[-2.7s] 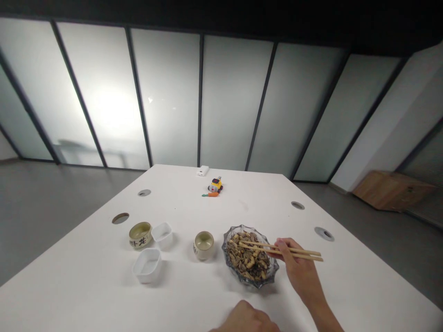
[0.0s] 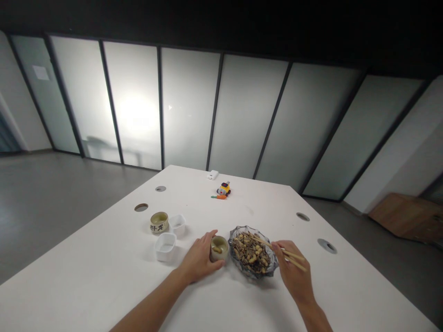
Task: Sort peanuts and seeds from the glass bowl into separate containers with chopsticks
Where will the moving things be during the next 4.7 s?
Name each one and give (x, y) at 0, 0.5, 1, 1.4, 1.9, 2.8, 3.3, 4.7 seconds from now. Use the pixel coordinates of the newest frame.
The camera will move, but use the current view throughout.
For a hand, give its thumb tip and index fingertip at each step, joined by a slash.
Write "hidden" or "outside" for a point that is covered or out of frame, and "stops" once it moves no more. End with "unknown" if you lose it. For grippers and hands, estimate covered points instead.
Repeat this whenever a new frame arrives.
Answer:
pair of wooden chopsticks: (280, 250) (281, 252) (285, 254) (283, 252) (279, 252) (266, 254) (279, 253) (273, 255)
right hand: (274, 244)/(271, 249) (273, 245)/(270, 249) (279, 246)/(275, 248) (276, 245)/(272, 248) (276, 244)/(272, 246) (261, 249)/(259, 252) (273, 246)/(268, 248) (265, 248)/(262, 249)

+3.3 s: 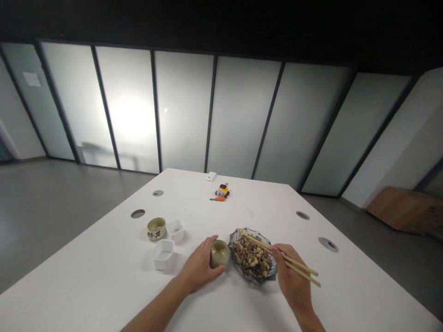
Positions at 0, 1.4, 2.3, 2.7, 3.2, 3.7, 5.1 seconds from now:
pair of wooden chopsticks: (280, 256) (274, 259) (271, 258) (273, 258) (282, 260) (277, 258) (281, 253)
right hand: (274, 249)/(269, 251) (266, 251)/(263, 253) (264, 254)/(261, 256) (266, 254)/(262, 254) (274, 250)/(269, 253) (271, 250)/(268, 255) (279, 244)/(273, 250)

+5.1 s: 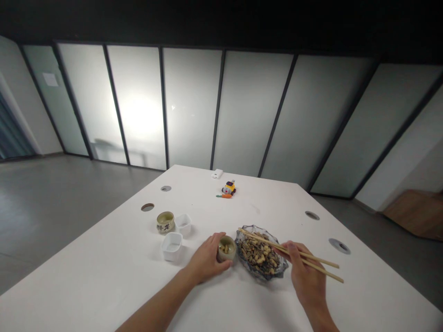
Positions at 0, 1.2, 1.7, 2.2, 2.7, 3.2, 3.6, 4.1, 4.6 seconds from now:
pair of wooden chopsticks: (290, 251) (291, 256) (287, 253) (292, 251) (276, 255) (287, 249) (285, 253) (299, 258) (293, 261)
right hand: (288, 242)/(281, 247) (284, 245)/(280, 252) (280, 244)/(277, 249) (289, 240)/(284, 246) (277, 245)/(270, 251) (282, 239)/(279, 246) (275, 245)/(272, 252) (294, 249)/(284, 252) (287, 251)/(279, 255)

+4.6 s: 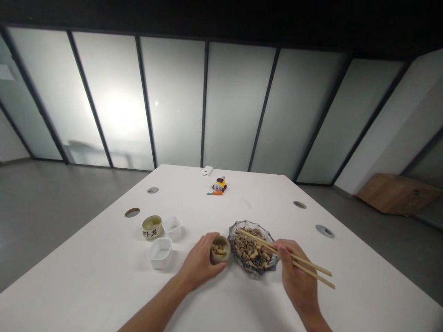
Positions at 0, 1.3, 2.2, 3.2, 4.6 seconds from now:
pair of wooden chopsticks: (284, 255) (275, 256) stops

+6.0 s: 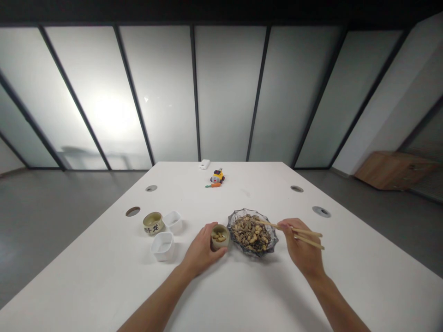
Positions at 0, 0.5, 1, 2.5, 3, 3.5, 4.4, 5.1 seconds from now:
pair of wooden chopsticks: (289, 231) (289, 230) (289, 230) (291, 231) (281, 236) (282, 235) (283, 241) (294, 235)
right hand: (283, 222)/(278, 229) (281, 221)/(277, 227) (280, 221)/(277, 227) (285, 221)/(280, 227) (277, 227)/(269, 233) (272, 226)/(270, 234) (276, 233)/(269, 238) (290, 220)/(285, 232)

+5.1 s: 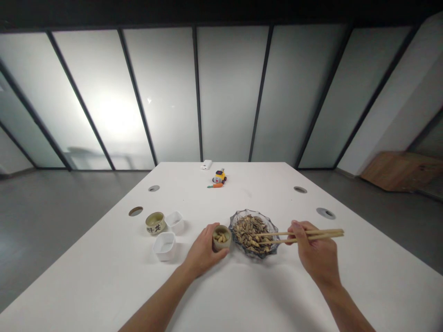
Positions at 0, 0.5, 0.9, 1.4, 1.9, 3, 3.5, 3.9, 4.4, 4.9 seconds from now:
pair of wooden chopsticks: (298, 236) (293, 236) (298, 232) (299, 239) (290, 237) (297, 235) (296, 238) (285, 229) (304, 228) (294, 231)
right hand: (293, 221)/(288, 233) (282, 224)/(281, 235) (293, 219)/(287, 229) (289, 228)/(283, 235) (281, 226)/(281, 236) (289, 227)/(283, 233) (286, 229)/(278, 235) (274, 223)/(273, 234) (301, 217)/(295, 226) (292, 220)/(288, 227)

